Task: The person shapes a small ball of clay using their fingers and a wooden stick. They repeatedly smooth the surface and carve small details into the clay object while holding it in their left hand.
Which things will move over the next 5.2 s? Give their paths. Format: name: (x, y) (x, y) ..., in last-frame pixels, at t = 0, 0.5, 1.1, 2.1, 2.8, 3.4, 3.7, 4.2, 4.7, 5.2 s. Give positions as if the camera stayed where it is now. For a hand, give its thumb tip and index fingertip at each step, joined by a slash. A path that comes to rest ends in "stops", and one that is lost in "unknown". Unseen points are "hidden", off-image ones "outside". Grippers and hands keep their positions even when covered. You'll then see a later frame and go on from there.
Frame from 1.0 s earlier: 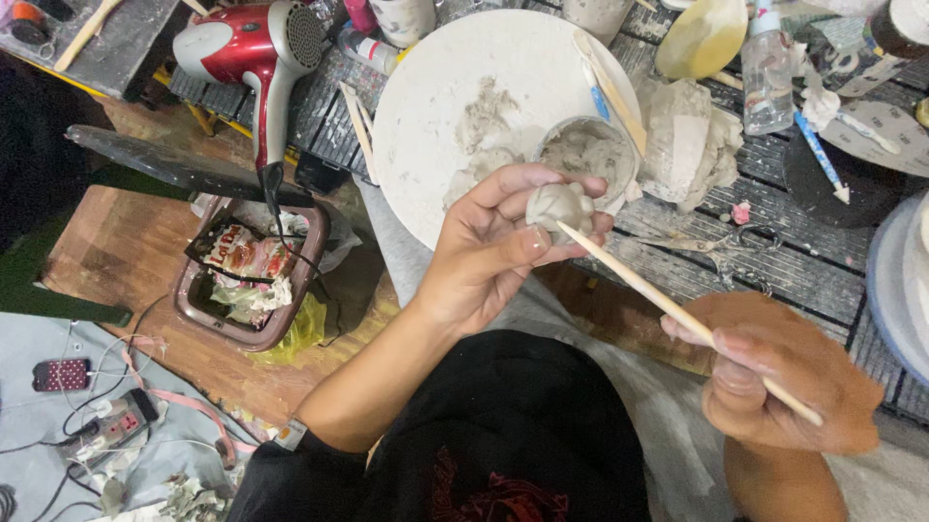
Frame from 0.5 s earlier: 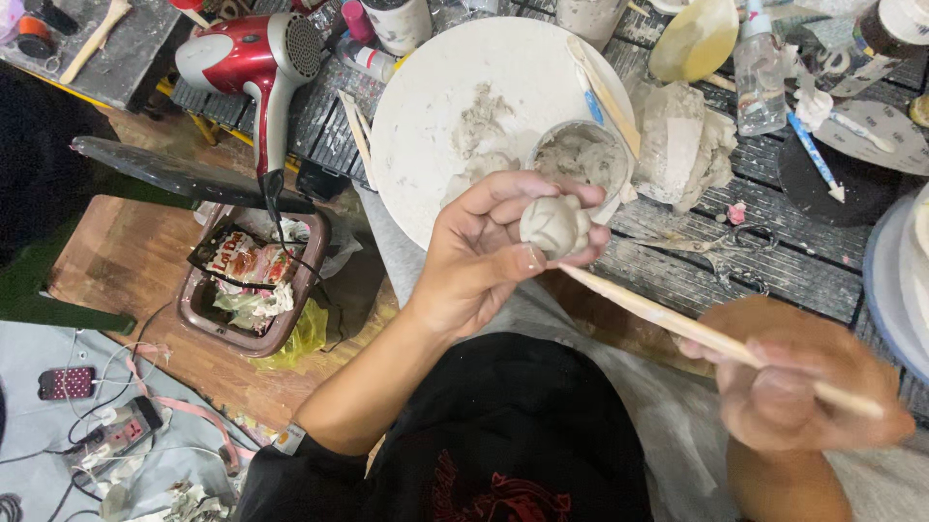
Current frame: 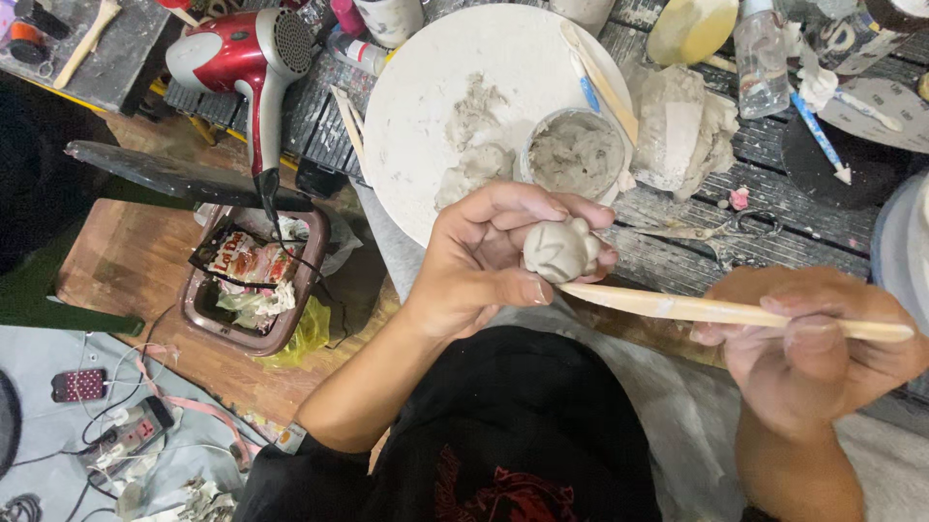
small gray clay figure: (559, 251) (577, 280) (581, 272) (584, 239) (669, 33) (539, 3) (432, 8) outside (320, 40) (327, 56)
wooden sculpting knife: (733, 313) (745, 319) (759, 332) (814, 288) (674, 239) (588, 199) (566, 191) (555, 203) stops
left hand: (541, 290)/(550, 224) (551, 319)/(570, 252) (562, 314)/(575, 243) (598, 282)/(581, 206) (703, 57)/outside (563, 43)/outside (446, 61)/outside outside outside (289, 67)/(285, 3)
right hand: (817, 327)/(784, 315) (841, 323)/(815, 311) (859, 356)/(832, 334) (890, 295)/(873, 281) (764, 141)/(753, 134) (604, 143)/(588, 122) (536, 142)/(523, 111) (516, 149)/(509, 121) (612, 240)/(627, 195) (624, 264)/(640, 228)

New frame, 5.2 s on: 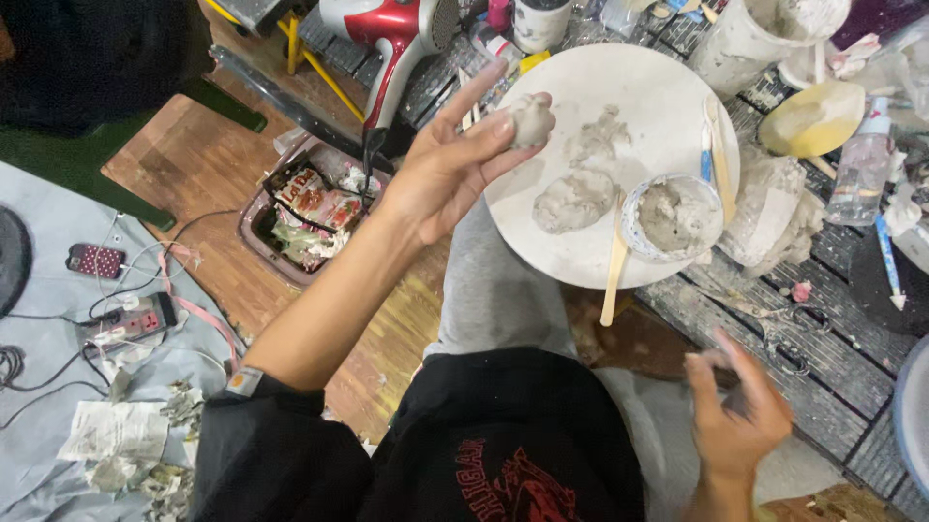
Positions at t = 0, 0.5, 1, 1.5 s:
small gray clay figure: (528, 122) (530, 173) (521, 176) (522, 184)
left hand: (503, 128)/(504, 64) (497, 185)/(537, 97) (485, 184)/(539, 113) (492, 186)/(540, 122)
right hand: (696, 359)/(723, 336) (666, 381)/(677, 361) (650, 362)/(649, 346) (630, 354)/(628, 358)

